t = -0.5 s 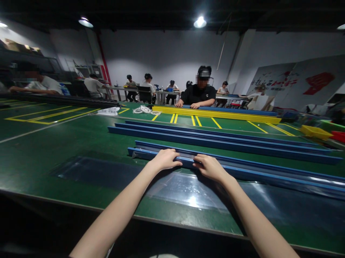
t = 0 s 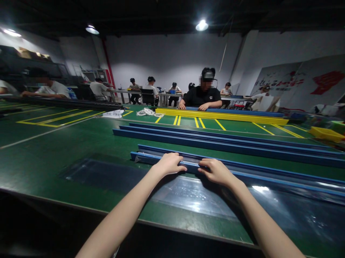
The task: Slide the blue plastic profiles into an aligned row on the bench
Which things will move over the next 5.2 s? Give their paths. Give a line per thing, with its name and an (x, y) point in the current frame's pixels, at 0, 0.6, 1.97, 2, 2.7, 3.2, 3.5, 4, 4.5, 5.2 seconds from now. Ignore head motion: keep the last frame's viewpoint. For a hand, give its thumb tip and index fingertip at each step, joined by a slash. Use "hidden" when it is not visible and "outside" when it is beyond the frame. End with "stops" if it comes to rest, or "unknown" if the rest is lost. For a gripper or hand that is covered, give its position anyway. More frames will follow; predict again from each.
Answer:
long blue plastic channel profile: (235, 173) (233, 171) (227, 170) stops
left hand: (186, 170)/(181, 164) (187, 170)/(181, 164) (160, 151)/(157, 157) (160, 151)/(156, 157) (155, 153)/(153, 155) (152, 155)/(151, 156) (152, 155)/(150, 156) (149, 160)/(150, 157) stops
right hand: (199, 169)/(201, 172) (198, 170)/(199, 171) (172, 167)/(178, 163) (172, 167)/(178, 163) (172, 166)/(174, 162) (172, 162)/(172, 161) stops

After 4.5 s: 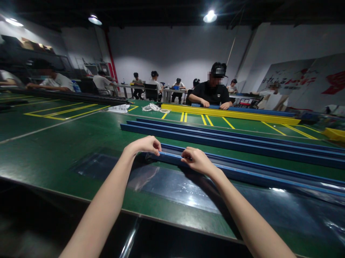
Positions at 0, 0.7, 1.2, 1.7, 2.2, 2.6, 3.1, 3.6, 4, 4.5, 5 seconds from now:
long blue plastic channel profile: (241, 170) (241, 170) (241, 169) (241, 169) (240, 170) (243, 171) (239, 170) (234, 170) (219, 162) (215, 162) (206, 158)
left hand: (158, 156)/(159, 154) (158, 156)/(158, 154) (161, 155)/(159, 155) (163, 149)/(166, 152) (160, 147)/(161, 151) (176, 148)/(173, 153) (211, 161)/(208, 155) (215, 158)/(205, 155) (186, 148)/(182, 149) (187, 150)/(183, 148) (195, 150)/(191, 148)
right hand: (182, 160)/(183, 159) (183, 160)/(183, 159) (182, 159)/(182, 159) (180, 160)/(177, 158) (182, 161)/(182, 161) (203, 168)/(207, 171) (227, 158)/(225, 158) (225, 158)/(223, 158) (237, 159)/(237, 160) (233, 158)/(233, 161) (216, 155)/(217, 154)

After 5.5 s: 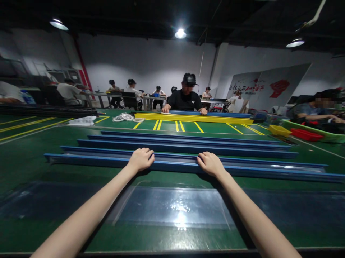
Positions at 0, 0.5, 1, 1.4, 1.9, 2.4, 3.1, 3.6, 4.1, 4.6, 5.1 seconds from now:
long blue plastic channel profile: (177, 163) (182, 161) (180, 157) (178, 154) (180, 151) stops
long blue plastic channel profile: (181, 140) (181, 140) (181, 140) (181, 140) (181, 140) (181, 140) (181, 140) (184, 138) (186, 131) (184, 135) (180, 156)
left hand: (153, 155)/(152, 155) (158, 154)/(157, 153) (160, 151)/(161, 147) (159, 148)/(160, 145) (157, 146)/(157, 144) (158, 142)/(159, 140) (176, 137)/(175, 133) (178, 136)/(174, 134) (181, 131)/(175, 126) (178, 135)/(172, 126) (172, 158)/(165, 145)
right hand: (197, 158)/(200, 160) (201, 157)/(202, 158) (201, 153)/(198, 146) (200, 152)/(199, 149) (197, 149)/(197, 147) (193, 141)/(195, 144) (188, 138)/(188, 134) (186, 136)/(189, 136) (191, 132)/(194, 130) (191, 134)/(195, 128) (188, 158)/(190, 147)

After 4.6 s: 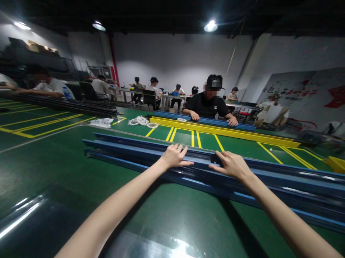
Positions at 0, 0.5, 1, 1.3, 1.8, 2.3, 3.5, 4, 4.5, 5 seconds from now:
long blue plastic channel profile: (201, 162) (193, 189) (187, 193) (186, 194) (188, 195) (177, 189) (151, 182) (148, 180) (140, 176) (126, 173)
left hand: (193, 163)/(187, 148) (181, 198)/(175, 175) (176, 203)/(172, 182) (174, 202)/(172, 183) (199, 199)/(195, 197) (193, 199)/(188, 195) (168, 189)/(168, 185) (192, 195)/(188, 194) (182, 190)/(179, 189) (170, 184)/(169, 184)
right hand: (210, 165)/(216, 155) (202, 201)/(207, 182) (196, 209)/(204, 191) (194, 212)/(203, 195) (195, 210)/(202, 196) (234, 219)/(229, 208) (237, 210)/(238, 213) (216, 203)/(216, 204) (203, 198)/(206, 200) (242, 212)/(240, 212)

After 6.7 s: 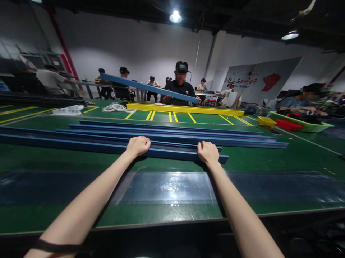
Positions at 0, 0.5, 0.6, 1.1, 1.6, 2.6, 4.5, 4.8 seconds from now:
long blue plastic channel profile: (108, 145) (98, 143) (97, 144) (93, 143) (91, 145) (87, 144) (92, 143) (89, 144)
left hand: (149, 141)/(149, 143) (147, 142)/(145, 143) (155, 143)/(152, 143) (163, 147)/(162, 143) (163, 187)/(163, 173) (165, 180)/(161, 173) unknown
right hand: (200, 144)/(201, 149) (190, 143)/(192, 147) (187, 143)/(190, 146) (183, 145)/(185, 147) (182, 147)/(183, 146) (181, 149)/(182, 147) stops

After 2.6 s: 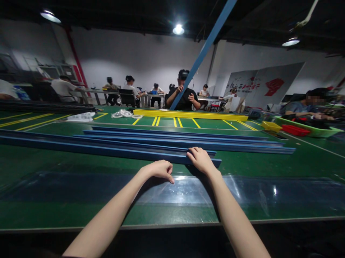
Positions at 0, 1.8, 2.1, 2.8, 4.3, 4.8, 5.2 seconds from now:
right hand: (188, 153)/(188, 151) (187, 154)/(188, 151) (187, 154)/(188, 151) (187, 154)/(188, 151) (188, 157)/(183, 153) (197, 149)/(194, 146) (198, 150)/(197, 150)

